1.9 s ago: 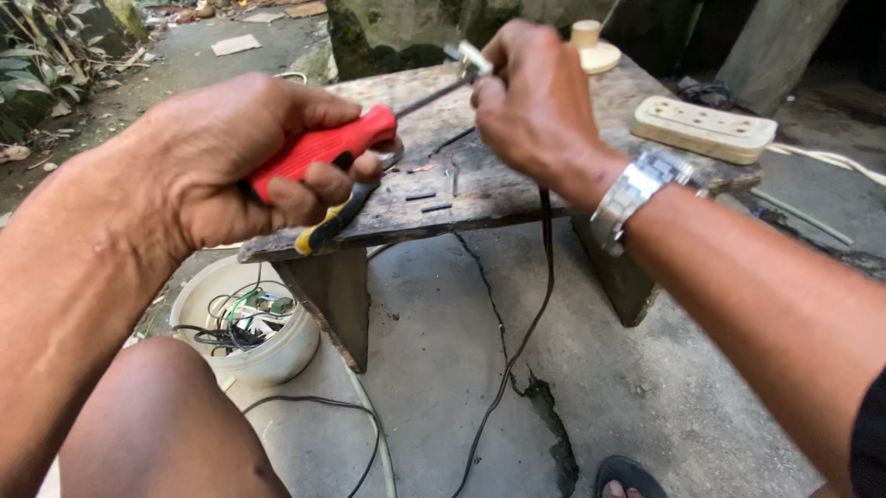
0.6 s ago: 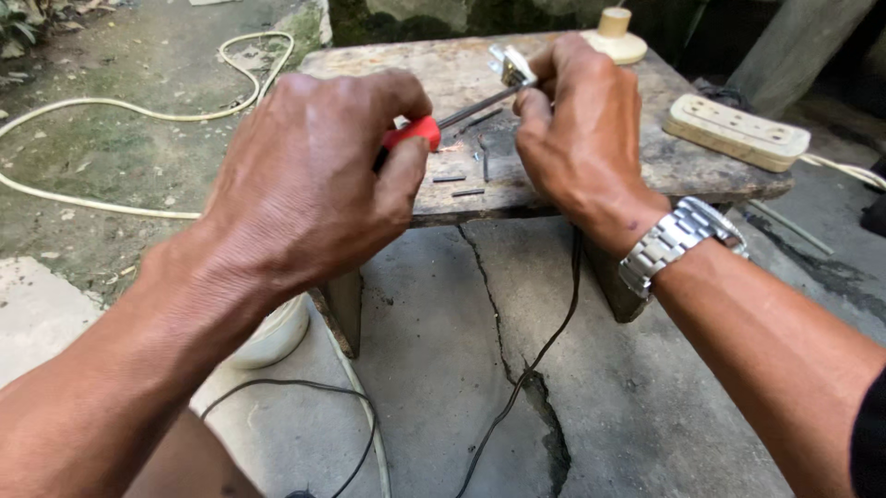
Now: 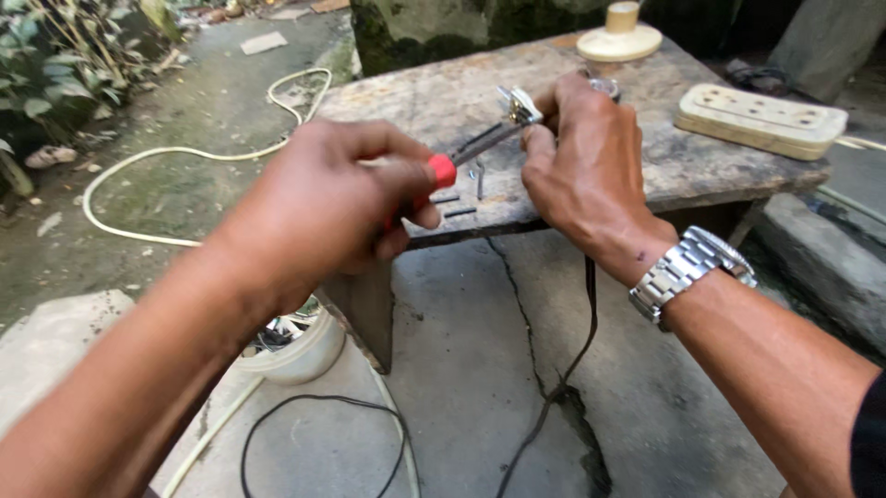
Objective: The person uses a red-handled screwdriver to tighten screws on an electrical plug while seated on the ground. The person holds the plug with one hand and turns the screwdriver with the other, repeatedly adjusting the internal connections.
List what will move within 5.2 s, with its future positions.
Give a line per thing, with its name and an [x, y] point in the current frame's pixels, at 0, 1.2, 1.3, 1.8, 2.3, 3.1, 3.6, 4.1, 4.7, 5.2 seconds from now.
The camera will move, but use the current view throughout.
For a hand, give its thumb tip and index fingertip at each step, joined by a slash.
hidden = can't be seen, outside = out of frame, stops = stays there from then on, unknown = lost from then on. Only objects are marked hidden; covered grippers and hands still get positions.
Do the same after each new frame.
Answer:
red-handled screwdriver: [438, 172] [446, 192] [460, 189] [470, 190] [465, 155] [491, 160] [468, 113] [529, 96] [525, 109] [544, 104]
white electrical plug with black cord: [521, 107] [554, 110] [556, 113] [570, 112] [524, 132] [614, 132] [618, 128] [621, 131] [570, 128] [586, 129]
left hand: [430, 173]/[431, 187] [443, 166]/[465, 185] [446, 185]/[460, 200] [478, 187]/[475, 221] [457, 184]/[441, 187] [468, 185]/[458, 171] [489, 154]/[486, 148] [565, 126]/[561, 126] [565, 160]/[545, 147] [586, 154]/[565, 143]
right hand: [539, 132]/[539, 126] [567, 138]/[569, 128] [572, 145]/[569, 137] [582, 145]/[576, 136] [525, 159]/[525, 155] [609, 158]/[611, 154] [624, 151]/[621, 122] [632, 151]/[633, 114] [575, 149]/[558, 146] [587, 156]/[570, 151]

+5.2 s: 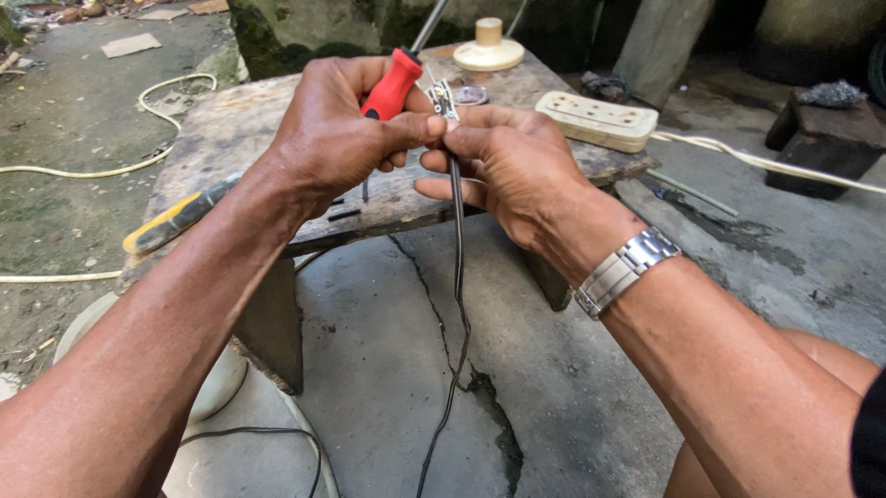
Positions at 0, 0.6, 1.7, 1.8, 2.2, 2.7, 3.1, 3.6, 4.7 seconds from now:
red-handled screwdriver: [399, 77] [420, 86] [418, 103] [420, 103] [391, 104] [408, 136] [429, 153] [431, 156] [417, 165]
white electrical plug with black cord: [443, 102] [459, 108] [463, 106] [465, 106] [491, 112] [523, 106] stops
left hand: [445, 126]/[426, 118] [462, 136]/[438, 130] [458, 121]/[452, 139] [459, 122]/[454, 139] [418, 93]/[413, 143] [397, 155]/[389, 192] [427, 168]/[418, 170] [439, 169]/[419, 186] [420, 132]/[448, 189]
right hand: [448, 129]/[434, 126] [463, 135]/[450, 132] [467, 128]/[451, 149] [465, 127]/[450, 150] [483, 136]/[477, 146] [520, 129]/[509, 149] [524, 126]/[512, 147] [522, 127]/[512, 148] [526, 124]/[530, 130]

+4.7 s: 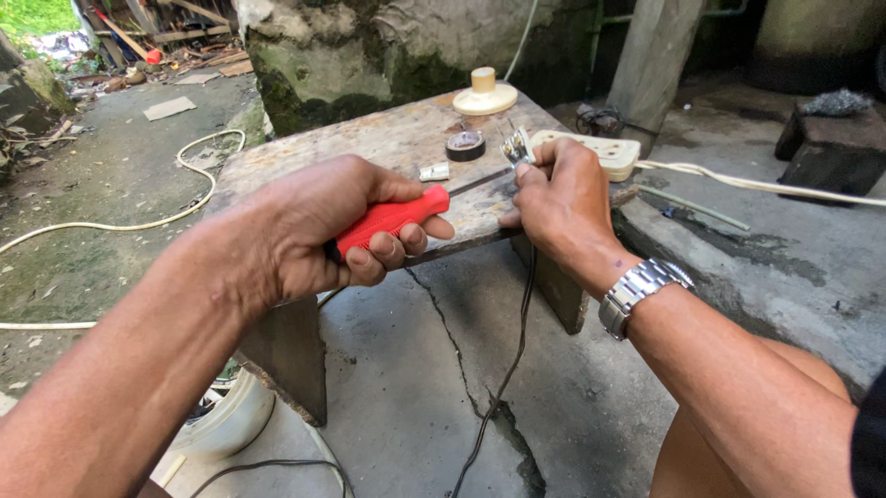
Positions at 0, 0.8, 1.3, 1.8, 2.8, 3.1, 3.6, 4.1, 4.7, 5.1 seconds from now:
red-handled screwdriver: [418, 209] [396, 205] [403, 182] [394, 183] [399, 189] [399, 171] [403, 186] [398, 146] [401, 152] [415, 162]
white electrical plug with black cord: [519, 148] [492, 143] [493, 152] [485, 157] [486, 163] [493, 165] stops
left hand: [420, 180]/[447, 228] [379, 163]/[402, 200] [388, 184]/[379, 178] [377, 185]/[407, 152] [389, 168]/[364, 214] [406, 187]/[411, 138] [396, 183]/[398, 184] [401, 121]/[391, 144] [403, 122]/[391, 150] [399, 143]/[408, 153]
right hand: [518, 164]/[522, 168] [493, 160]/[500, 162] [493, 169]/[499, 174] [492, 179]/[496, 184] [491, 190]/[496, 188] [494, 188]/[499, 193] [505, 199]/[496, 195] [506, 186]/[498, 190] [499, 184]/[491, 189] [499, 185]/[491, 190]

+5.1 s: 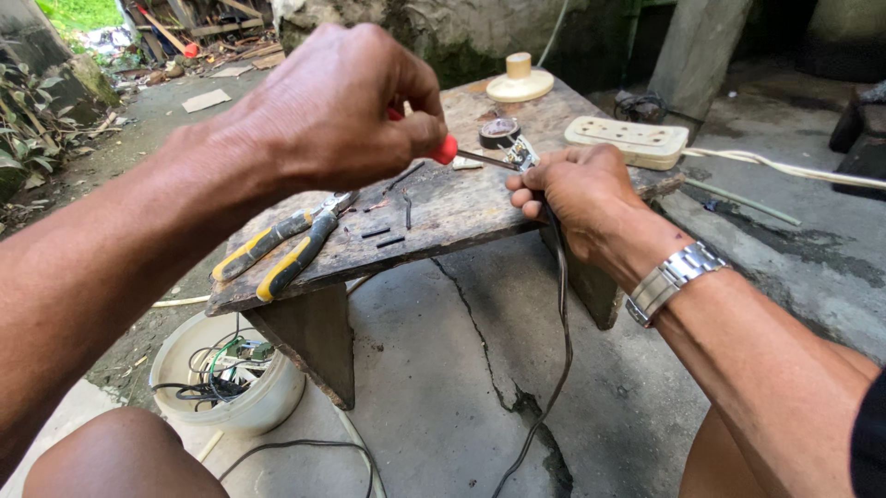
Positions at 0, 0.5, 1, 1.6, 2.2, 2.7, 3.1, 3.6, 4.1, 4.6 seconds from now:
red-handled screwdriver: [442, 147] [436, 133] [416, 175] [392, 183] [392, 181] [411, 163] [404, 176] [401, 177] [387, 173] [403, 173]
white electrical plug with black cord: [522, 155] [519, 155] [514, 158] [499, 157] [498, 155] [504, 154] [510, 141] [509, 143] [496, 136] [500, 145]
left hand: [425, 127]/[434, 138] [470, 144]/[455, 93] [422, 180]/[415, 169] [402, 160]/[409, 191] [385, 144]/[395, 187] [405, 154]/[399, 161] [409, 166]/[393, 203] [394, 141]/[407, 181] [374, 133]/[394, 167] [380, 157]/[379, 179]
right hand: [528, 171]/[519, 177] [524, 173]/[517, 178] [518, 182]/[512, 182] [502, 179]/[497, 179] [501, 175]/[500, 171] [506, 178]/[506, 175] [514, 166]/[514, 162] [512, 166]/[512, 164] [500, 161]/[500, 157] [504, 171]/[502, 165]

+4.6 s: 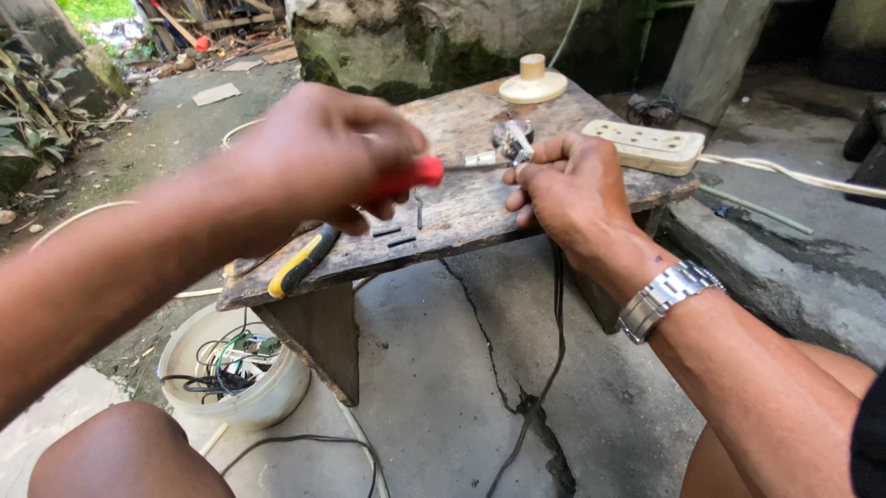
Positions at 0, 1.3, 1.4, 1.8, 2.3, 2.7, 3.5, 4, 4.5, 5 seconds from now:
red-handled screwdriver: [421, 172] [422, 177] [419, 176] [421, 177] [411, 173] [422, 172] [440, 184] [406, 215] [338, 240] [377, 195]
white electrical plug with black cord: [516, 145] [510, 136] [511, 140] [511, 140] [509, 137] [510, 138] [543, 129] [497, 124] [439, 140] [489, 121]
left hand: [399, 155]/[396, 177] [407, 187]/[414, 161] [418, 174]/[424, 147] [404, 177]/[394, 189] [409, 149]/[418, 179] [413, 171]/[422, 155] [429, 150]/[442, 181] [407, 224]/[408, 201] [335, 210]/[356, 227] [358, 160]/[387, 200]
right hand: [520, 172]/[518, 166] [527, 140]/[520, 148] [526, 147]/[522, 153] [523, 146]/[523, 156] [527, 143]/[522, 148] [527, 146]/[523, 156] [563, 128]/[553, 135] [512, 127]/[501, 137] [456, 136]/[455, 155] [502, 119]/[494, 128]

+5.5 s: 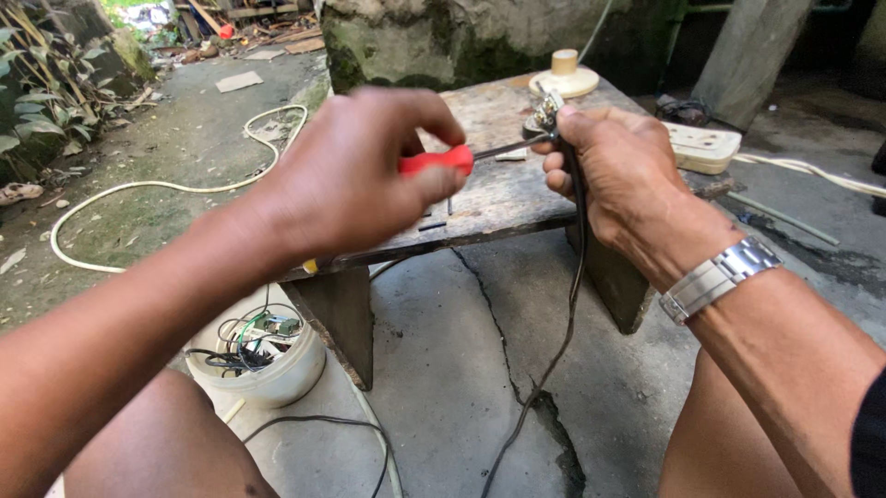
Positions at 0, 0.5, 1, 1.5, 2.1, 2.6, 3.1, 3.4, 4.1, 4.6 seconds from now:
red-handled screwdriver: [450, 160] [447, 171] [449, 170] [435, 178] [445, 200] [445, 179] [458, 182] [457, 163] stops
white electrical plug with black cord: [547, 112] [541, 123] [541, 124] [532, 117] [523, 125] [537, 118] [540, 130] [541, 117] [547, 116] [538, 118]
left hand: [465, 169]/[460, 143] [443, 176]/[438, 175] [435, 166]/[440, 185] [437, 149]/[450, 176] [443, 199]/[443, 200] [449, 145]/[457, 182] [443, 186]/[441, 191] [458, 140]/[460, 175] [460, 152]/[462, 172] [465, 158]/[463, 179]
right hand: [568, 109]/[557, 123] [554, 126]/[544, 137] [552, 126]/[545, 139] [542, 123]/[538, 130] [536, 129]/[531, 140] [554, 110]/[539, 125] [556, 131]/[549, 142] [560, 114]/[552, 125] [570, 126]/[546, 128] [559, 126]/[537, 134]

